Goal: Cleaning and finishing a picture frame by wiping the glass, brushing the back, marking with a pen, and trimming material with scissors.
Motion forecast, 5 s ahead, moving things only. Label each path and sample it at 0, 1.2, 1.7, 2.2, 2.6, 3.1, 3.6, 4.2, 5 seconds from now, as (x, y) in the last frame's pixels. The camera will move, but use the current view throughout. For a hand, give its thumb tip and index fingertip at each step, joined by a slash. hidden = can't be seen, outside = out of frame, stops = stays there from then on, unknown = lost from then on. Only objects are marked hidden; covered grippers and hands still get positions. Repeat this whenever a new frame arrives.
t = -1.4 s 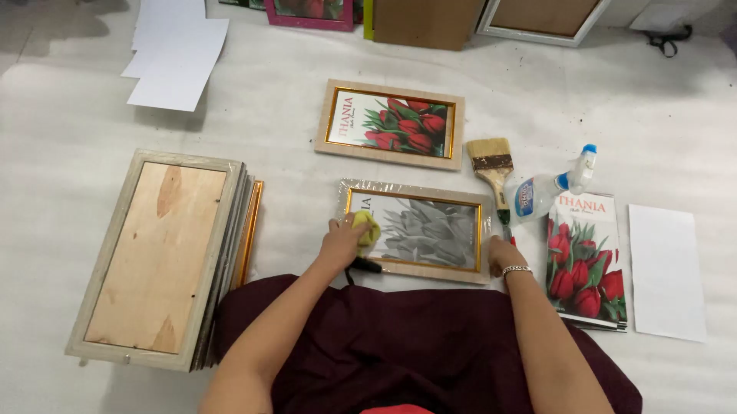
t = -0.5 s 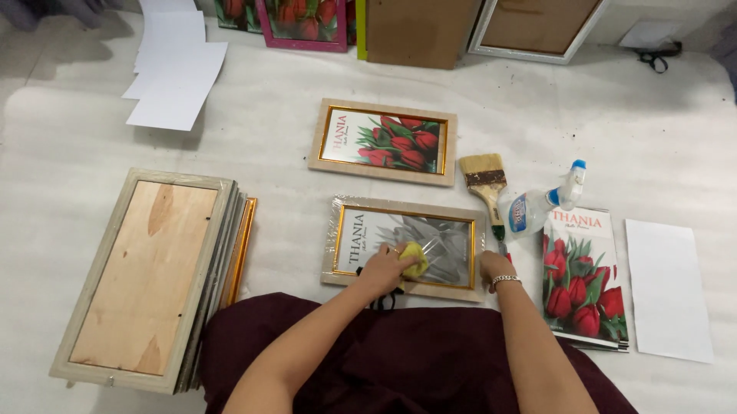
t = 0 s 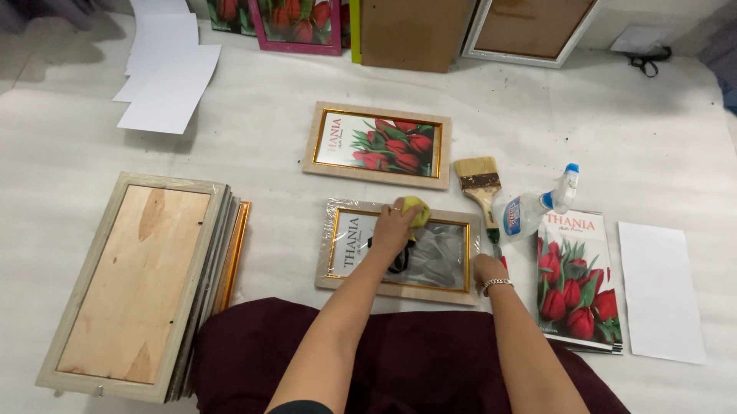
yellow and black cloth: (413, 214) (451, 262) (468, 234) (444, 277) (351, 251) (395, 251) (427, 257) (479, 252) (518, 250)
left hand: (408, 229)/(419, 206) (441, 260)/(459, 255) (458, 254)/(472, 230) (434, 290)/(450, 276) (347, 270)/(353, 243) (396, 262)/(400, 244) (405, 259)/(399, 251) (331, 259)/(319, 247) (332, 261)/(318, 244)
right hand: (479, 274)/(481, 271) (481, 286)/(479, 281) (480, 282)/(479, 280) (482, 273)/(483, 275) (483, 274)/(485, 271) (482, 272)/(483, 269) (410, 282)/(411, 256) (476, 273)/(469, 256) (509, 262)/(517, 259)

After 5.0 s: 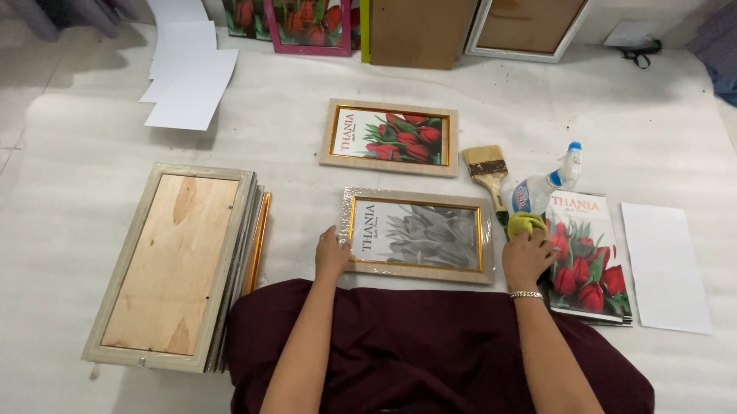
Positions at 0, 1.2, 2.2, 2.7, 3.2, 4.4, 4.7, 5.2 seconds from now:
beige picture frame with grayscale tulip print: (418, 235) (415, 234) (417, 218) (421, 238) (422, 260) (415, 231) stops
left hand: (349, 244)/(334, 229) (353, 238)/(335, 227) (335, 224)/(331, 212) (331, 235)/(335, 225) (330, 231)/(333, 231) (360, 245)/(341, 222) (368, 262)/(340, 220) (408, 266)/(404, 249)
right hand: (518, 240)/(525, 237) (482, 263)/(493, 249) (496, 249)/(502, 233) (512, 248)/(503, 248) (506, 264)/(503, 258) (476, 263)/(491, 245) (474, 264)/(490, 246) (503, 212)/(502, 203)

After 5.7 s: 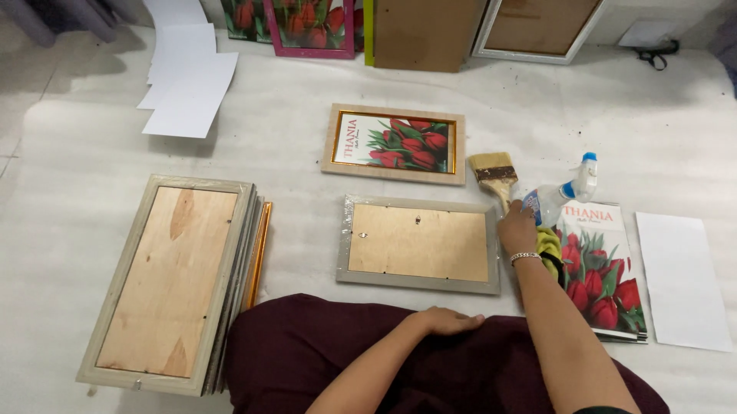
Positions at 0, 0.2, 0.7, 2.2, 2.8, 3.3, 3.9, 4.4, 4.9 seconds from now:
wide wooden paintbrush: (499, 183) (506, 173) (518, 219) (492, 208) (483, 211) (376, 198) (371, 193) (363, 252) (354, 259)
left hand: (483, 316)/(469, 324) (473, 321)/(467, 334) (420, 282)/(418, 271) (350, 242)/(336, 225) (352, 242)/(336, 224) (350, 242)/(336, 224) (335, 230)/(334, 224) stops
right hand: (507, 219)/(517, 208) (521, 198)/(528, 190) (526, 203)/(544, 203) (481, 213)/(494, 221) (488, 225)/(495, 216) (386, 210)/(385, 205) (367, 199)/(377, 197) (359, 261)/(371, 260) (355, 272)/(369, 271)

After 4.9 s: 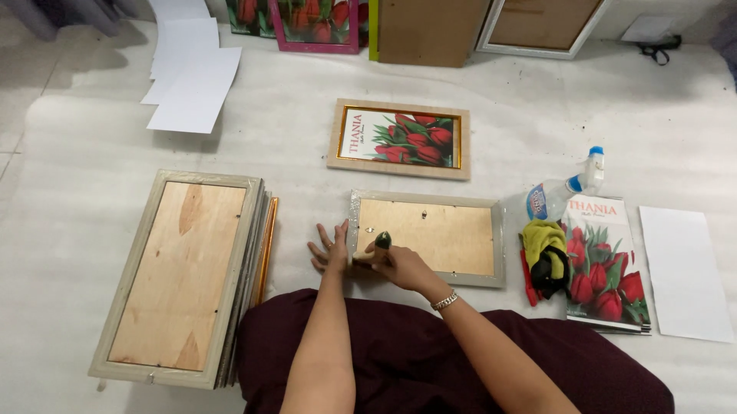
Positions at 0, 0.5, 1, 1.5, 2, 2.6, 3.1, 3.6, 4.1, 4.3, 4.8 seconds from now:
wide wooden paintbrush: (371, 254) (489, 268) (508, 247) (477, 238) (508, 182) (454, 214) (418, 248) (446, 172) (398, 228) (420, 175) (381, 245)
left hand: (338, 225)/(340, 219) (344, 225)/(343, 221) (347, 228)/(341, 221) (349, 229)/(344, 222) (350, 231)/(344, 223) (353, 230)/(344, 222) (353, 230)/(345, 222) (353, 230)/(346, 222) (349, 227)/(344, 222) stops
right hand: (368, 268)/(381, 267) (490, 279)/(493, 276) (510, 252)/(524, 253) (477, 244)/(483, 231) (506, 190)/(511, 180) (454, 218)/(462, 216) (419, 249)/(418, 242) (439, 177)/(448, 176) (399, 230)/(405, 228) (413, 182)/(421, 174) (383, 245)/(390, 244)

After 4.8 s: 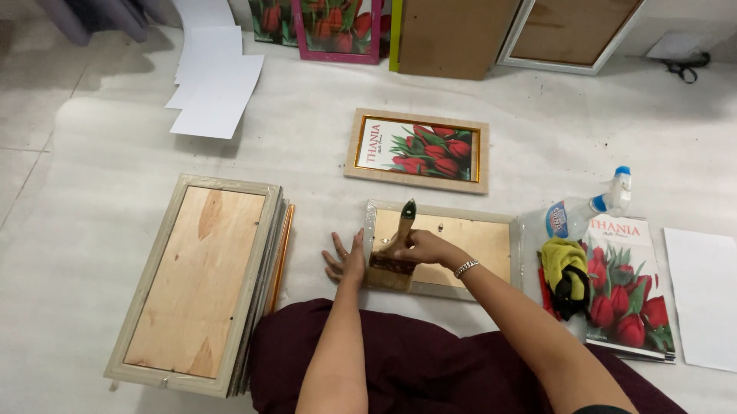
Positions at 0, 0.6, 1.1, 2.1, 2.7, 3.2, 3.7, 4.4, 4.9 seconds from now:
wide wooden paintbrush: (395, 255) (403, 208) (397, 216) (390, 188) (517, 221) (471, 229) (384, 224) (539, 256) (381, 251)
left hand: (358, 234)/(356, 229) (357, 233)/(357, 227) (355, 234)/(357, 229) (356, 235)/(356, 228) (359, 237)/(358, 231) (359, 236)/(357, 233) (358, 243)/(352, 235) (362, 237)/(357, 237) (339, 235)/(351, 234)
right hand: (398, 256)/(404, 255) (403, 213)/(411, 210) (395, 217)/(407, 213) (382, 191)/(396, 190) (517, 225)/(528, 232) (468, 242)/(473, 222) (374, 228)/(384, 223) (532, 269)/(542, 268) (376, 259)/(381, 239)

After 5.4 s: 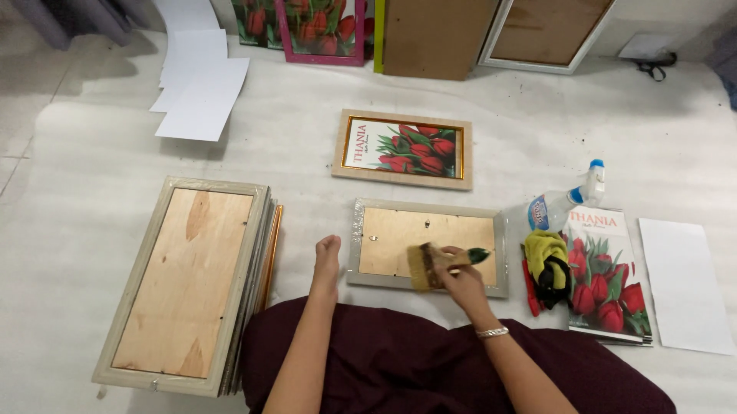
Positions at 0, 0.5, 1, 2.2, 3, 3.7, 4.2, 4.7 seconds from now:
wide wooden paintbrush: (441, 262) (512, 267) (365, 261) (427, 218) (447, 205) (427, 220) (363, 236) (518, 248)
left hand: (338, 237)/(333, 238) (342, 249)/(334, 249) (330, 241)/(336, 247) (332, 237)/(339, 243) (331, 231)/(341, 239) (329, 231)/(343, 239) (315, 234)/(332, 238) (318, 233)/(337, 239)
right hand: (433, 268)/(441, 252) (506, 280)/(512, 260) (359, 268)/(362, 249) (421, 229)/(429, 207) (438, 209)/(447, 205) (429, 233)/(430, 211) (352, 238)/(365, 233) (516, 255)/(522, 255)

